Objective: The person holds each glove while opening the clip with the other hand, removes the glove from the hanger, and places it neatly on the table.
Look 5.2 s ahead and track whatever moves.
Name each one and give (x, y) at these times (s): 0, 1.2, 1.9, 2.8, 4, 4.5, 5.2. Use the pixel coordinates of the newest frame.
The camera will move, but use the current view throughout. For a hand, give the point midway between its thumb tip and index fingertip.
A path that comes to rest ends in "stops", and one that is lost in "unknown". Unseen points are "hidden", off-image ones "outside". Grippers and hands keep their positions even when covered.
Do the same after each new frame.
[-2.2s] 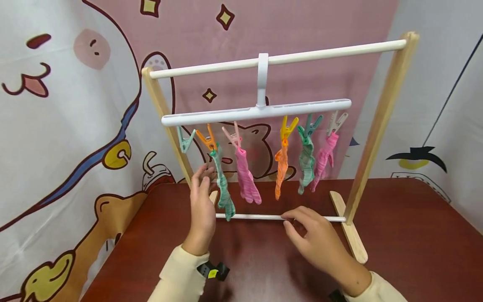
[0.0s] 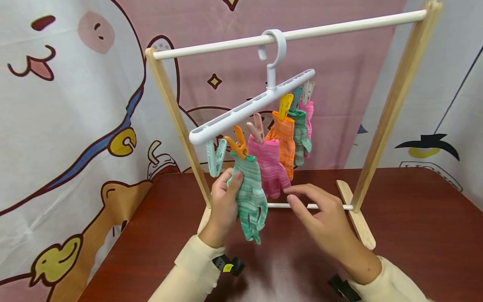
green striped glove: (251, 197) (257, 197) (257, 198) (259, 197) (265, 198) (264, 199) (261, 200)
orange clip: (238, 144) (238, 144) (238, 144) (256, 147) (255, 145) (211, 116) (211, 116)
left hand: (250, 174) (256, 174) (252, 162) (262, 131) (259, 135) (233, 153) (197, 160)
right hand: (291, 196) (266, 198) (266, 199) (267, 198) (269, 194) (272, 198) (272, 201)

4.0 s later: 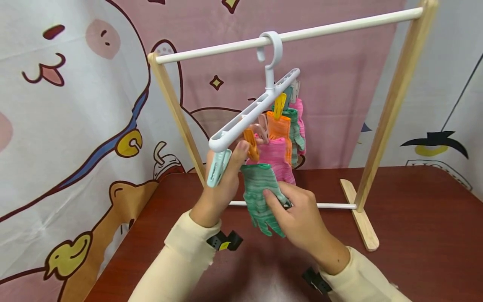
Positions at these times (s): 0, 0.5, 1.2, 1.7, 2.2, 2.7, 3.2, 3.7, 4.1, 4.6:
green striped glove: (263, 197) (262, 198) (260, 199) (259, 202) (276, 213) (306, 206) (331, 201) (364, 190) (376, 187) (392, 181)
orange clip: (251, 145) (210, 116) stops
left hand: (256, 135) (233, 153) (200, 160) (211, 169) stops
right hand: (268, 193) (271, 197) (271, 200) (267, 200) (286, 198) (318, 187) (346, 179) (379, 166) (395, 163) (416, 157)

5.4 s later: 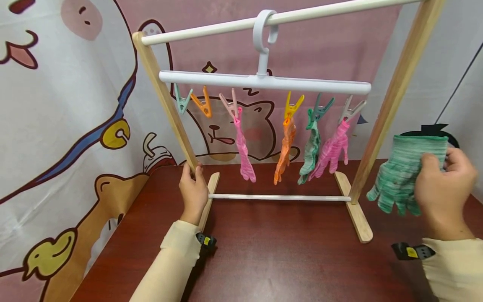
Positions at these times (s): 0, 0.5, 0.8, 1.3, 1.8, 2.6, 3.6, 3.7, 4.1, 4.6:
green striped glove: (408, 172) (399, 188) (392, 197) (392, 199) (390, 201) (386, 203) (381, 205) stops
right hand: (435, 151) (410, 167) (401, 172) (401, 175) (399, 177) (394, 186) (387, 191) (386, 191) (387, 180) (399, 159)

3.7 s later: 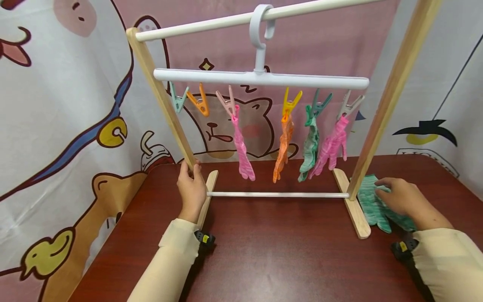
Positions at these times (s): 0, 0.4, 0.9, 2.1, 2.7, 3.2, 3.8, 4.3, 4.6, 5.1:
green striped glove: (378, 204) (390, 204) stops
pink glove: (334, 146) (334, 146) (334, 146) (334, 146) (334, 147) (327, 156) (323, 174) (315, 180) (314, 183) (310, 183)
right hand: (384, 188) (385, 177) (398, 156) (355, 148) (348, 131) (338, 140) (333, 156) (327, 162) (325, 166) (324, 173)

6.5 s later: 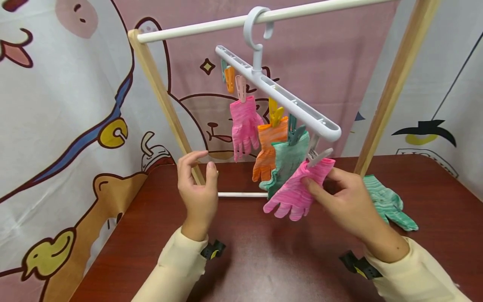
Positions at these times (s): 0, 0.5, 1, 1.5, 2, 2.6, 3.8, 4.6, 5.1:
pink glove: (300, 191) (298, 191) (297, 191) (298, 192) (303, 191) (304, 192) (300, 199) (299, 198) (298, 202)
white clip: (316, 154) (316, 154) (316, 154) (316, 154) (316, 153) (319, 149) stops
left hand: (214, 157) (225, 164) (256, 166) (300, 157) (325, 153) (327, 152) (326, 148) stops
right hand: (308, 179) (307, 181) (307, 181) (305, 181) (308, 186) (307, 184) (304, 185) (303, 186) (304, 195)

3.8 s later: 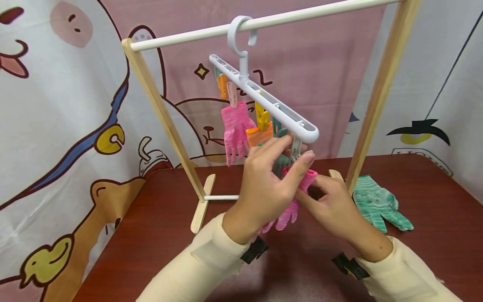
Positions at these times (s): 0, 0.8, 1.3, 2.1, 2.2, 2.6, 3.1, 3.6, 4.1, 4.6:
white clip: (297, 152) (296, 150) (297, 153) (330, 127) stops
left hand: (314, 151) (312, 150) (313, 151) (282, 161) (276, 163) (252, 165) (237, 163) (194, 155) (197, 160) (197, 160)

